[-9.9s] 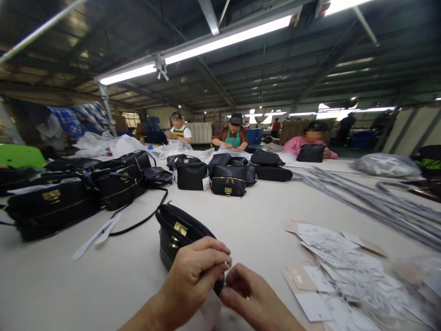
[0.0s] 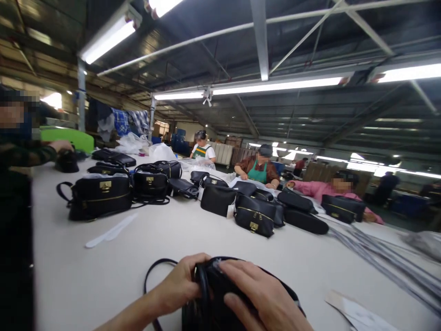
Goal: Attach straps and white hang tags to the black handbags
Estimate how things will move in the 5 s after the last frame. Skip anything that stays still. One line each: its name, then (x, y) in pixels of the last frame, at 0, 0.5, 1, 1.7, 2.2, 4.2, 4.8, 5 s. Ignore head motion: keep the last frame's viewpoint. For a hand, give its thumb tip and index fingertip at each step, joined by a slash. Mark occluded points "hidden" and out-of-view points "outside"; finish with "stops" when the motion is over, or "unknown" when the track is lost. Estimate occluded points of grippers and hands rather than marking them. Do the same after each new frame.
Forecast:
black handbag with gold clasp and long strap: (231, 302) (239, 318) outside (271, 320) (258, 308) (254, 301) (264, 303) (264, 300)
left hand: (212, 302)/(218, 273) (208, 298)/(222, 264) (220, 272)/(233, 273) (241, 316)/(244, 258) (226, 293)/(244, 270) (241, 196)/(242, 214) (266, 241)/(259, 240) (249, 219)/(236, 220)
right hand: (232, 297)/(218, 279) (237, 284)/(231, 287) outside (321, 289)/(305, 272) (347, 306)/(297, 276) (280, 275)/(274, 282) (289, 246)/(288, 253) (317, 232)/(318, 248)

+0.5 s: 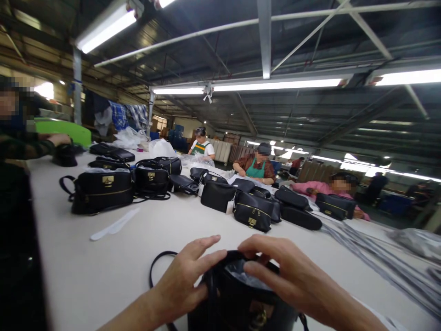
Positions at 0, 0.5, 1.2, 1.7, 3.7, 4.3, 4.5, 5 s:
black handbag with gold clasp and long strap: (245, 299) (250, 311) (272, 301) (259, 291) (259, 284) (268, 286) stops
left hand: (215, 283)/(227, 253) (227, 259)/(239, 260) (245, 298)/(247, 248) (231, 278)/(247, 258) (247, 190)/(247, 207) (270, 232)/(263, 231) (254, 212)/(241, 213) (287, 216)/(278, 217)
right hand: (245, 269)/(239, 272) outside/(253, 314) (318, 274)/(304, 259) (338, 290)/(295, 264) (282, 262)/(277, 268) (291, 236)/(289, 243) (316, 224)/(317, 238) (267, 206)/(256, 202)

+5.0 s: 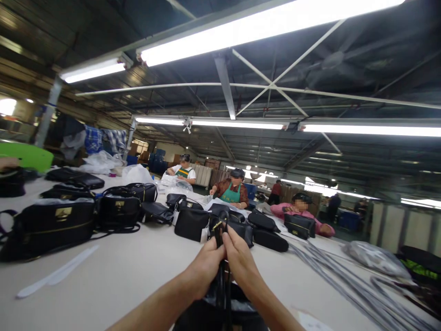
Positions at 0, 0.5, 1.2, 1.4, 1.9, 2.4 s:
black handbag with gold clasp and long strap: (220, 313) (222, 319) (222, 323) (222, 329) outside outside
left hand: (236, 239)/(233, 241) (235, 241)/(228, 247) (234, 280)/(224, 276) (237, 289)/(226, 285) (225, 291)/(225, 286) (234, 278)/(232, 284)
right hand: (223, 231)/(216, 228) (227, 242)/(219, 238) (234, 325)/(220, 253) (233, 301)/(223, 254) (236, 283)/(241, 276) (236, 282)/(243, 275)

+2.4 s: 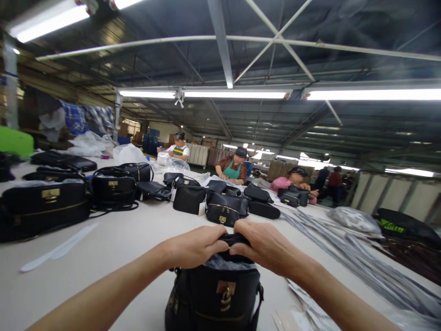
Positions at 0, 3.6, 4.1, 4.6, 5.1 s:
black handbag with gold clasp and long strap: (215, 294) hidden (192, 265) (210, 249) (217, 270)
white paper strip: (48, 256) (32, 260) (93, 182) (238, 232) (253, 255)
right hand: (231, 247)/(237, 241) (30, 265)/(37, 259) (92, 189)/(97, 190) (235, 217)/(236, 208) (238, 216)/(237, 222)

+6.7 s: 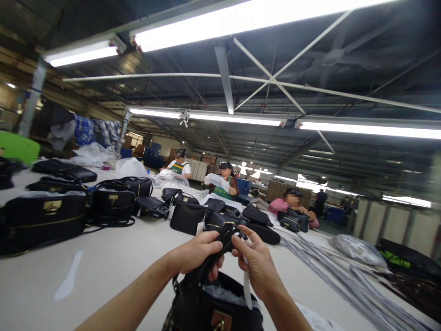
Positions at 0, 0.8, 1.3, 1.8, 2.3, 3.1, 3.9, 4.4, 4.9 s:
black handbag with gold clasp and long strap: (216, 307) (215, 310) (217, 308) (213, 303) (215, 293) (218, 283) (220, 281) (223, 286) (228, 290)
white paper strip: (245, 271) (240, 272) (243, 271) (235, 272) (219, 242) (224, 240) (223, 245) (228, 250) (233, 267)
left hand: (229, 246)/(224, 248) (230, 261)/(224, 256) (224, 264)/(223, 268) (226, 265)/(225, 274) (225, 254)/(222, 258) (229, 254)/(232, 251) (219, 255)/(219, 222) (220, 261)/(228, 229) (226, 273)/(242, 255)
right hand: (231, 234)/(238, 227) (232, 243)/(230, 236) (232, 240)/(235, 236) (220, 255)/(221, 252) (221, 248)/(223, 250) (227, 245)/(224, 254) (222, 237)/(225, 253) (225, 242)/(227, 236) (225, 252)/(225, 250)

